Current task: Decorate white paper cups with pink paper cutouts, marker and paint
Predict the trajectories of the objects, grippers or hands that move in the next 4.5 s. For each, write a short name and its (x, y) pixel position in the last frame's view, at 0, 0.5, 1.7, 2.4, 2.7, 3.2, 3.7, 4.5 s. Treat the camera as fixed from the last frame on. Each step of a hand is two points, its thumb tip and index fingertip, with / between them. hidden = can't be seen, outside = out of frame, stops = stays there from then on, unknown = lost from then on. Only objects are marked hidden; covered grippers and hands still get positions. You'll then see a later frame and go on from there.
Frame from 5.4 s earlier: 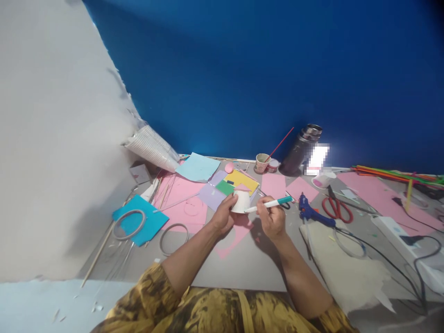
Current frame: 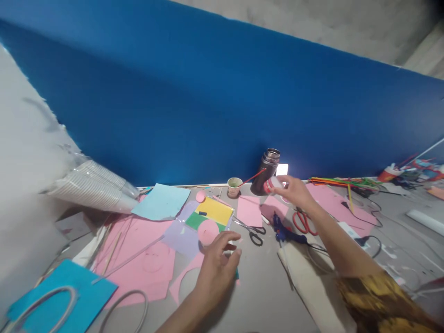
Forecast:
small jar of red paint: (271, 187) (242, 246) (240, 299) (230, 269) (203, 258) (190, 194) (212, 182) (215, 188)
round paint jar lid: (275, 182) (249, 236) (252, 286) (300, 212) (299, 207) (298, 202) (297, 198) (297, 198)
left hand: (238, 249)/(241, 237) (252, 258)/(244, 233) outside/(254, 308) (241, 289)/(235, 251) (214, 265)/(201, 240) (201, 198)/(188, 191) (216, 188)/(209, 179) (217, 191)/(210, 183)
right hand: (271, 189)/(273, 180) (246, 249)/(244, 226) (263, 312)/(238, 282) (307, 213)/(295, 204) (324, 188)/(322, 188) (303, 181)/(302, 179) (288, 175)/(289, 178) (245, 179)/(246, 175)

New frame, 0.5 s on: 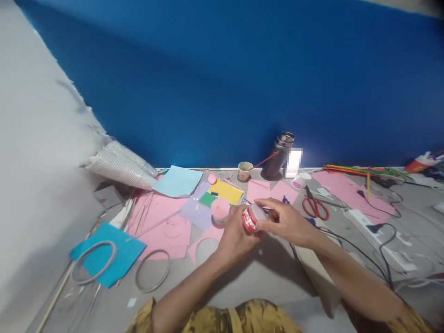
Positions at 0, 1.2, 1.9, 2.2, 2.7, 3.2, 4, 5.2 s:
red paintbrush: (264, 161) (264, 161) (264, 161) (264, 161) (264, 161) (264, 161) (263, 161) (273, 160)
small jar of red paint: (250, 220) (249, 260) (239, 237) (216, 226) (203, 172) (222, 165) (225, 171) (224, 172)
round paint jar lid: (257, 213) (259, 252) (309, 194) (308, 190) (307, 186) stops
left hand: (259, 232)/(252, 210) (252, 286)/(260, 269) (249, 255)/(243, 225) (225, 234)/(213, 213) (212, 177)/(200, 171) (226, 171)/(219, 162) (226, 174)/(219, 166) (222, 225)/(210, 196)
right hand: (255, 223)/(252, 205) (268, 271)/(247, 247) (316, 194)/(304, 186) (338, 173)/(335, 174) (315, 166)/(314, 164) (300, 158)/(301, 162) (254, 162)/(256, 159) (270, 154)/(265, 163)

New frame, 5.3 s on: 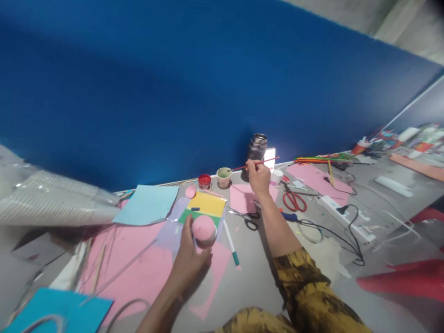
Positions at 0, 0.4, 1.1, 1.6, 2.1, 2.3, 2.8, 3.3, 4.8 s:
white paper cup with pink paper base: (205, 231) (204, 231) (193, 226) stops
red paintbrush: (255, 165) (257, 160) (254, 160) (224, 167) (220, 172) (218, 174) (221, 173) hidden (242, 207)
left hand: (209, 247)/(191, 214) (212, 242)/(193, 213) (206, 229)/(195, 219) (202, 227)/(193, 217) (203, 228)/(195, 218) (203, 228)/(195, 218) (203, 229)/(195, 217) (203, 228)/(194, 217) (186, 220)/(199, 213)
right hand: (248, 160)/(244, 168) (249, 157)/(245, 165) (248, 154)/(244, 161) (215, 168)/(214, 174) (214, 175)/(210, 180) (213, 176)/(210, 181) (215, 173)/(213, 179) unknown

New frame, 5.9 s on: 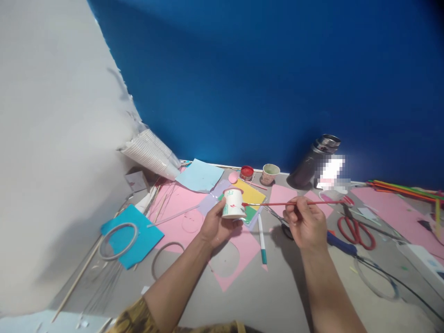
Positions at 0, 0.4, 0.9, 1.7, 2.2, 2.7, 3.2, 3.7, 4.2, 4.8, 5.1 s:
white paper cup with pink paper base: (234, 204) (234, 204) (232, 204) (231, 201) (232, 202) (229, 201) (227, 205) (226, 198) stops
red paintbrush: (295, 203) (295, 203) (294, 203) (298, 201) (295, 203) (298, 203) (301, 201) (295, 203) (293, 204) (290, 206) (284, 208)
left hand: (227, 197)/(239, 194) (227, 196)/(240, 195) (225, 196)/(240, 194) (224, 196)/(232, 190) (232, 201)/(225, 192) (235, 205)/(225, 189) (228, 216)/(218, 181) (229, 198)/(211, 178) (233, 198)/(218, 181) (235, 196)/(216, 184) (232, 194)/(214, 184)
right hand: (300, 198)/(293, 204) (299, 197)/(292, 203) (299, 196)/(291, 203) (307, 196)/(300, 202) (301, 197)/(294, 202) (304, 196)/(297, 201) (306, 194)/(298, 199) (298, 196)/(290, 201) (294, 197)/(287, 203) (287, 200)/(282, 204) (281, 203)/(277, 207)

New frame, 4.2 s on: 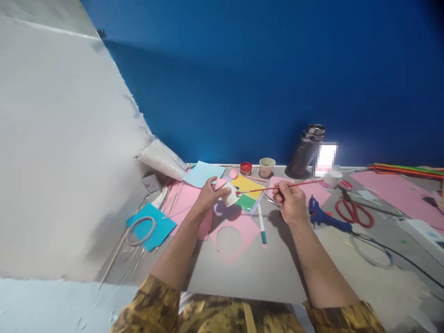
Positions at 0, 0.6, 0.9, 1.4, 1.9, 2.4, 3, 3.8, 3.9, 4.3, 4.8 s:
red paintbrush: (281, 187) (278, 188) (273, 191) (273, 192) (269, 204) (282, 191) (284, 189) (293, 186) (295, 188) (305, 185) (331, 205)
left hand: (230, 188)/(218, 176) (232, 186)/(217, 179) (230, 186)/(215, 180) (231, 186)/(214, 180) (228, 185)/(211, 179) (227, 184)/(211, 179) (227, 187)/(212, 177) (229, 196)/(220, 173) (231, 199)/(224, 173) (231, 201)/(217, 173) (240, 197)/(221, 173)
right hand: (280, 180)/(277, 187) (274, 183)/(272, 188) (269, 186)/(268, 191) (265, 188)/(263, 193) (253, 202)/(250, 206) (277, 187)/(272, 191) (279, 185)/(274, 189) (291, 180)/(286, 186) (293, 180)/(287, 186) (303, 178)/(295, 183) (335, 199)/(322, 202)

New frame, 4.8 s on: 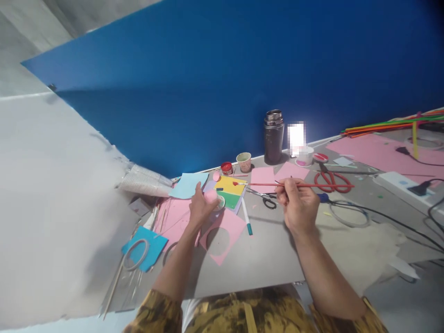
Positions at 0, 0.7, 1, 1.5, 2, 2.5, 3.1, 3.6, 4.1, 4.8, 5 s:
white paper cup with pink paper base: (214, 201) (202, 178) (205, 184) (204, 189) (201, 190) (199, 194) (196, 197) (177, 205) (181, 210) (200, 182) (195, 192)
red paintbrush: (287, 184) (285, 186) (269, 182) (268, 185) (270, 183) (265, 186) (270, 184) (264, 186) (264, 187) (285, 123) (260, 107)
left hand: (221, 198)/(200, 180) (198, 180)/(201, 153) (198, 186)/(208, 153) (197, 191)/(208, 157) (190, 191)/(206, 157) (186, 196)/(209, 160) (180, 199)/(206, 163) (153, 201)/(189, 170) (155, 205)/(198, 172) (198, 184)/(200, 162) (195, 193)/(197, 169)
right hand: (287, 178)/(282, 183) (287, 179)/(280, 185) (272, 177)/(265, 183) (270, 180)/(265, 185) (277, 176)/(272, 184) (270, 178)/(264, 186) (276, 175)/(269, 184) (271, 177)/(263, 187) (270, 177)/(262, 188) (265, 130)/(266, 144) (246, 112)/(248, 122)

